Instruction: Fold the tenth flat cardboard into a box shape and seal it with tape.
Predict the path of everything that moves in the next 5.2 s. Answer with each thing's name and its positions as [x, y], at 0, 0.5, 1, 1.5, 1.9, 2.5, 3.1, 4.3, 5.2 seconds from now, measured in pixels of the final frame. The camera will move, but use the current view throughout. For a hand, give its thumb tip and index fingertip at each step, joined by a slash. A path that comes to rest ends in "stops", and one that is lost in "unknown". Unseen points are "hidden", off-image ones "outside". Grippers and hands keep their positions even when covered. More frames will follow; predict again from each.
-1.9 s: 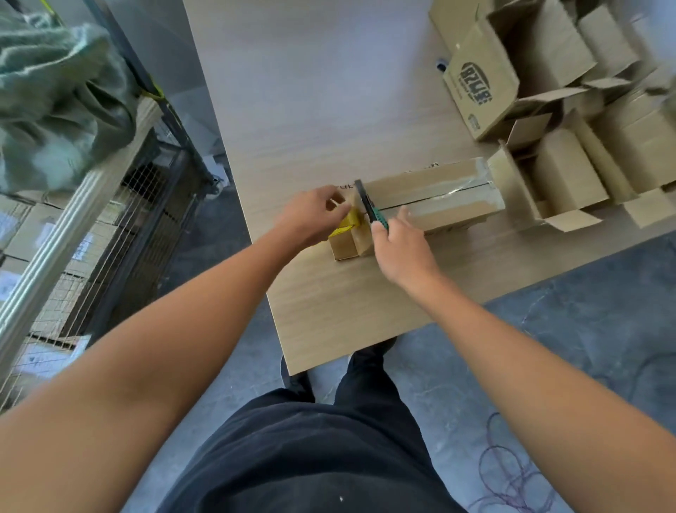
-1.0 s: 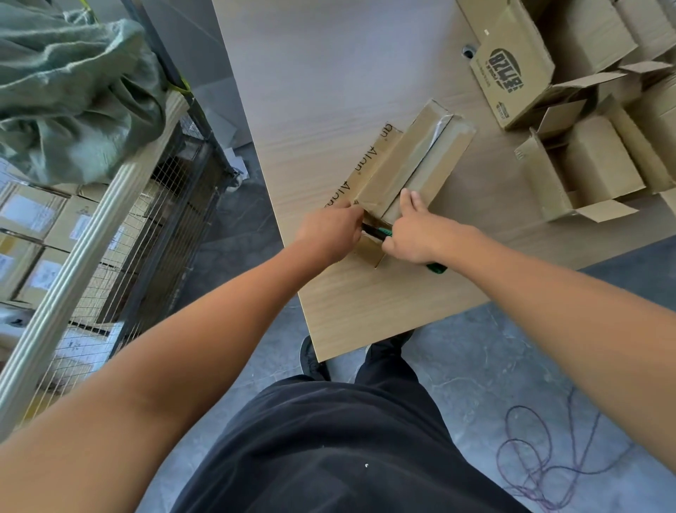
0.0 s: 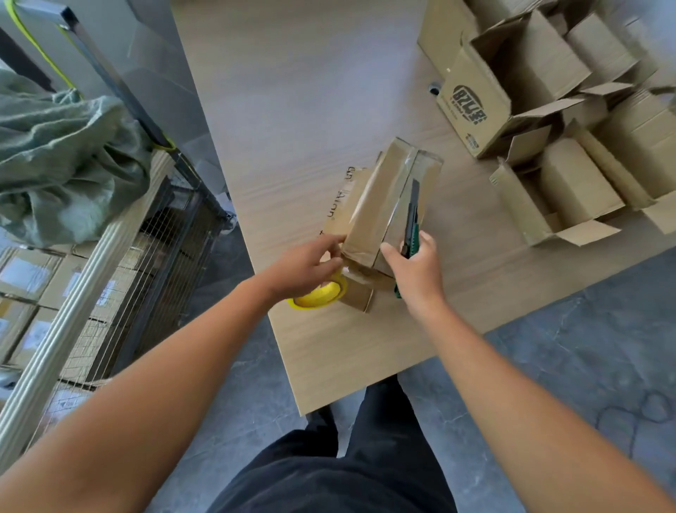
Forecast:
narrow cardboard box: [386, 215] [363, 232] [366, 242] [366, 242] [366, 242] [366, 242] [365, 236] [380, 226] [380, 226]
yellow tape roll: [318, 291] [316, 279] [399, 173] [367, 163] [290, 177] [291, 201] hidden [464, 340] [344, 304]
green utility knife: [410, 235] [423, 204] [425, 123] [487, 78] [427, 141] [359, 149] [343, 207] [535, 237] [451, 248]
left hand: [341, 259]/[346, 261] [328, 246]/[336, 251] [393, 148]/[406, 153] [390, 131]/[370, 134] [326, 160]/[316, 161] [315, 170]/[311, 177] [311, 177]/[308, 180] [469, 315]/[451, 275] [376, 274]/[366, 278]
right hand: [382, 244]/[397, 237] [409, 215]/[415, 219] [405, 155]/[413, 156] [450, 99]/[458, 94] [407, 150]/[413, 150] [353, 158]/[361, 172] [333, 188]/[345, 204] [496, 256]/[519, 259] [433, 253]/[438, 264]

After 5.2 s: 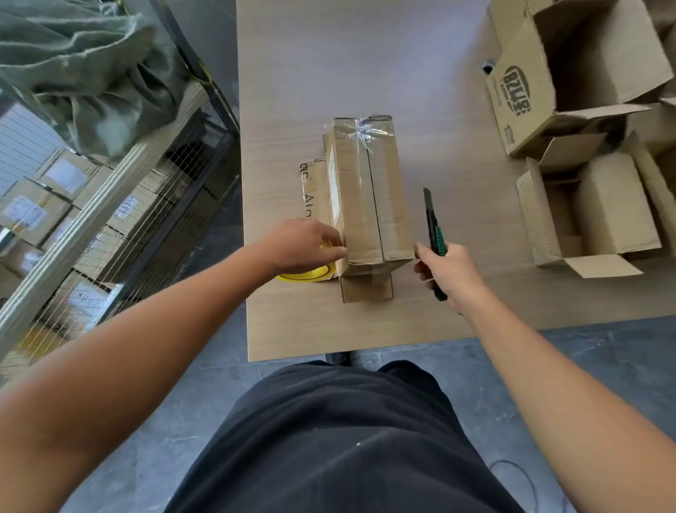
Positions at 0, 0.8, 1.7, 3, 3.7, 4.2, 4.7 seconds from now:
narrow cardboard box: [362, 201] [339, 197] [339, 196] [347, 197] stops
yellow tape roll: [306, 270] [304, 274] [307, 279] hidden [262, 333] [264, 328] [284, 313]
green utility knife: [436, 243] [351, 275] [360, 281] [354, 320] [317, 307] [326, 303] [326, 303]
left hand: [345, 248]/[337, 251] [319, 266]/[318, 256] [320, 263]/[320, 254] [255, 319]/[260, 322] [294, 327]/[299, 318] [288, 333]/[291, 310] [299, 318]/[299, 295]
right hand: [415, 243]/[418, 256] [341, 261]/[348, 286] [344, 268]/[360, 266] [352, 335]/[362, 339] [323, 327]/[327, 295] [355, 327]/[370, 293] [367, 256]/[375, 220]

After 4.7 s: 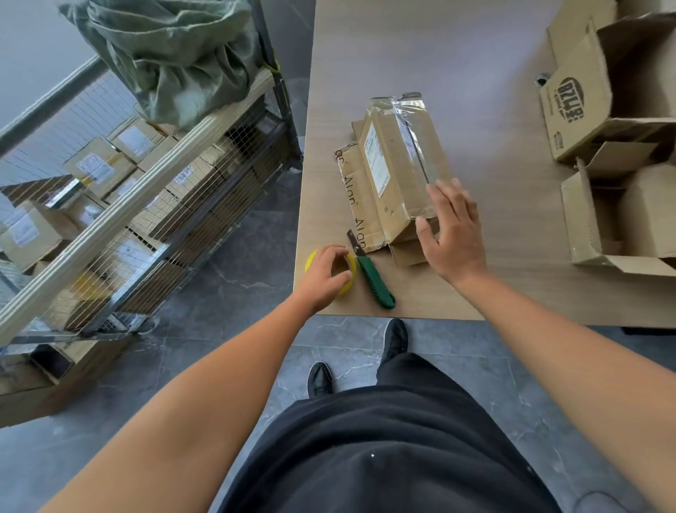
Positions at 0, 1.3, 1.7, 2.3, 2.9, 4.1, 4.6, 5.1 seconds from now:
narrow cardboard box: [399, 171] [403, 175] [407, 166] [426, 168] [429, 166] [425, 164] [435, 157] [475, 93]
left hand: [347, 275]/[348, 257] [372, 99]/[366, 114] [423, 192]/[395, 172] [429, 198]/[412, 191] [420, 86]/[399, 102] [448, 144]/[374, 150] [397, 178]/[379, 139] [461, 120]/[434, 88]
right hand: [423, 218]/[434, 189] [437, 100]/[435, 99] [450, 195]/[452, 179] [478, 189]/[482, 207] [499, 170]/[487, 174] [481, 203]/[491, 194] [470, 206]/[487, 163] [515, 118]/[544, 84]

